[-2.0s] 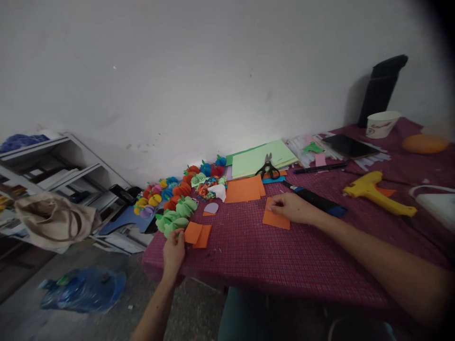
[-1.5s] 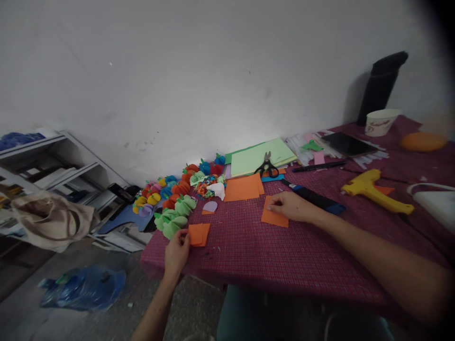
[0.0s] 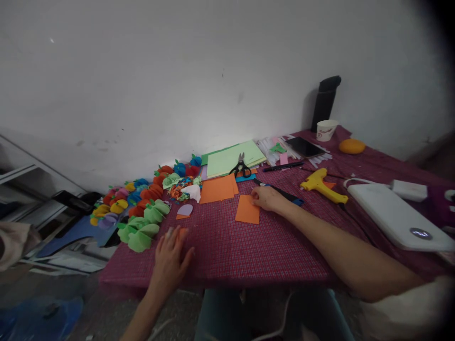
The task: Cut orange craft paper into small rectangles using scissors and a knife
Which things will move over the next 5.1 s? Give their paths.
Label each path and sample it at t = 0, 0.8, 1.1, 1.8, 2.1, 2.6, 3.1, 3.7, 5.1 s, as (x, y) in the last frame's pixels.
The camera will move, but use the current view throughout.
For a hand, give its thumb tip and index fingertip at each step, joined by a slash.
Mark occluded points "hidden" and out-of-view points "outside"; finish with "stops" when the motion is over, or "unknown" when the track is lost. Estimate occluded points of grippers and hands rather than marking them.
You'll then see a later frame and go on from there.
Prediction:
small orange paper piece: (248, 209) (248, 209) (248, 209) (247, 209) (242, 203) (240, 202) (235, 198) (239, 200) (236, 203)
left hand: (192, 250)/(190, 231) (243, 217)/(244, 219) (245, 217)/(245, 218) (244, 217)/(246, 220) (238, 206)/(232, 193) (238, 203)/(242, 206) (230, 198)/(236, 195) (228, 199)/(232, 194) (233, 201)/(232, 193)
right hand: (254, 201)/(253, 198) (249, 203)/(252, 197) (246, 202)/(249, 195) (248, 202)/(247, 198) (246, 192)/(249, 197) (247, 182)/(249, 183) (240, 193)/(239, 196) (244, 193)/(238, 193) (246, 196)/(235, 199)

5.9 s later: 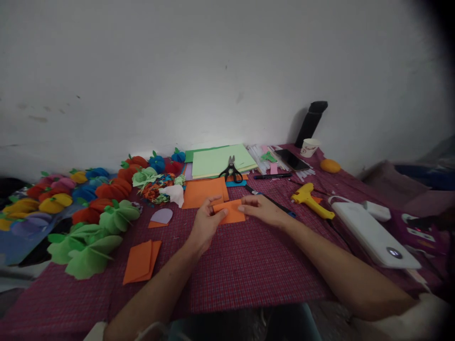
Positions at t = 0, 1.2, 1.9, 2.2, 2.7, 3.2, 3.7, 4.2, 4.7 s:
small orange paper piece: (230, 212) (228, 219) (232, 222) (235, 227) (233, 226) (240, 219) (242, 219) (227, 204) (227, 206)
left hand: (229, 209)/(222, 196) (233, 214)/(232, 212) (231, 212)/(234, 215) (236, 216)/(238, 221) (233, 215)/(235, 220) (227, 210)/(230, 221) (225, 222)/(240, 208) (230, 212)/(233, 217) (234, 215)/(235, 218)
right hand: (239, 209)/(239, 212) (236, 218)/(241, 224) (236, 214)/(242, 221) (237, 214)/(239, 218) (238, 211)/(242, 218) (245, 206)/(247, 211) (243, 208)/(246, 210) (239, 209)/(241, 213) (236, 218)/(236, 221)

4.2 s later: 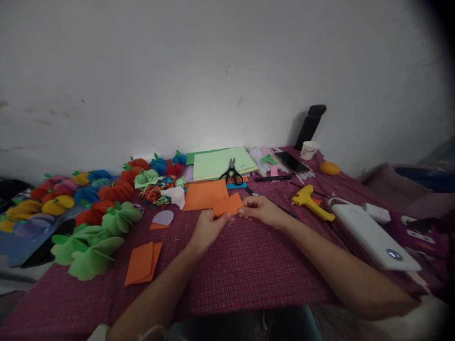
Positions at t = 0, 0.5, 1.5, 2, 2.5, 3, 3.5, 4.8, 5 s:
small orange paper piece: (227, 206) (227, 208) (229, 209) (242, 195) (235, 206) (232, 206) (233, 208) (232, 215) (231, 214)
left hand: (231, 214)/(234, 219) (235, 217)/(236, 219) (236, 218)/(238, 221) (221, 210)/(222, 215) (234, 218)/(237, 223) (231, 217)/(233, 222) (232, 219)/(233, 224) (239, 226)/(240, 232) (235, 224)/(234, 229)
right hand: (240, 211)/(242, 215) (236, 220)/(237, 223) (238, 217)/(239, 222) (248, 203)/(251, 208) (240, 216)/(240, 220) (246, 213)/(248, 216) (241, 219)/(240, 221) (239, 230)/(237, 233) (244, 223)/(244, 224)

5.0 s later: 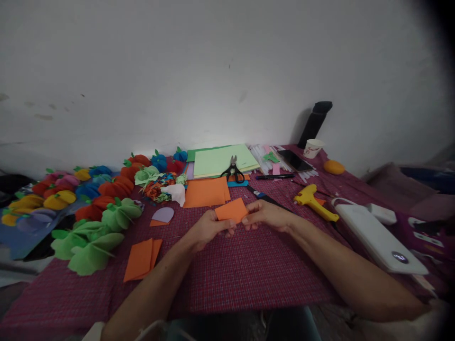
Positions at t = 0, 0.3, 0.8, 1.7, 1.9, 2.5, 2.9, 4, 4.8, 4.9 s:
small orange paper piece: (232, 212) (226, 207) (230, 211) (235, 211) (234, 210) (230, 211) (237, 230) (144, 262) stops
left hand: (235, 222)/(235, 227) (230, 217)/(229, 223) (235, 224)/(235, 226) (237, 225)/(239, 230) (236, 224)/(238, 230) (229, 218)/(230, 227) (232, 218)/(233, 221) (102, 286)/(96, 266) (148, 273)/(119, 252) (146, 273)/(120, 252)
right hand: (245, 221)/(245, 223) (250, 206)/(250, 211) (241, 221)/(242, 224) (238, 223)/(237, 225) (240, 221)/(240, 223) (243, 214)/(237, 214) (239, 219)/(237, 221) (142, 246)/(150, 246) (149, 239)/(148, 237) (148, 239)/(148, 239)

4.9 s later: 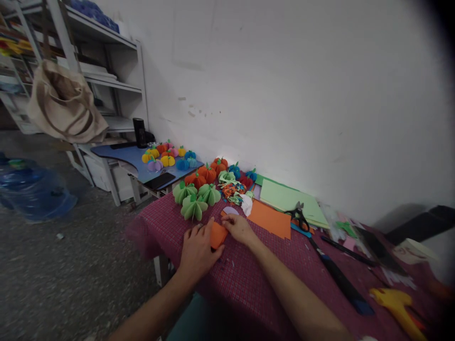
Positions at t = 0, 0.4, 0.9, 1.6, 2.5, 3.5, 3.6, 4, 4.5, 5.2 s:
larger orange paper sheet: (268, 219) (268, 219) (268, 219) (268, 219) (268, 219) (266, 214) (267, 214) (293, 208) (280, 214) (283, 215)
left hand: (222, 244)/(215, 218) (225, 270)/(223, 236) (219, 290)/(219, 248) (218, 275)/(219, 247) (223, 241)/(223, 232) (280, 241)/(277, 233) (281, 239)/(278, 232) (269, 210)/(265, 205) (274, 208)/(273, 211) (272, 204)/(273, 209)
right hand: (224, 222)/(221, 221) (217, 230)/(208, 221) (209, 250)/(206, 226) (218, 247)/(215, 228) (250, 229)/(249, 222) (284, 225)/(287, 215) (288, 223)/(287, 216) (316, 220)/(304, 219) (305, 219)/(294, 218) (299, 219)/(301, 228)

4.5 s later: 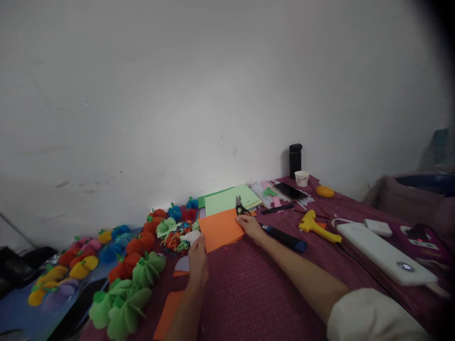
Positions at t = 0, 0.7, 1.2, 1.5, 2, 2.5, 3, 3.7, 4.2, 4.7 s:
larger orange paper sheet: (221, 229) (223, 228) (238, 260) (228, 241) (227, 238) (229, 243) (229, 242) (230, 249) (231, 268) (232, 270)
left hand: (205, 235)/(211, 236) (200, 234)/(207, 235) (224, 245)/(225, 239) (219, 242)/(221, 242) (218, 241)/(220, 238) (214, 241)/(215, 237) (213, 244)/(215, 241) (213, 240)/(218, 236) (227, 250)/(231, 254) (229, 251)/(231, 258)
right hand: (236, 219)/(233, 222) (236, 220)/(241, 227) (235, 233)/(237, 235) (237, 216)/(232, 225) (233, 235)/(232, 236) (236, 232)/(230, 232) (237, 233)/(233, 232) (231, 235)/(236, 239) (229, 248)/(233, 253) (229, 250)/(233, 254)

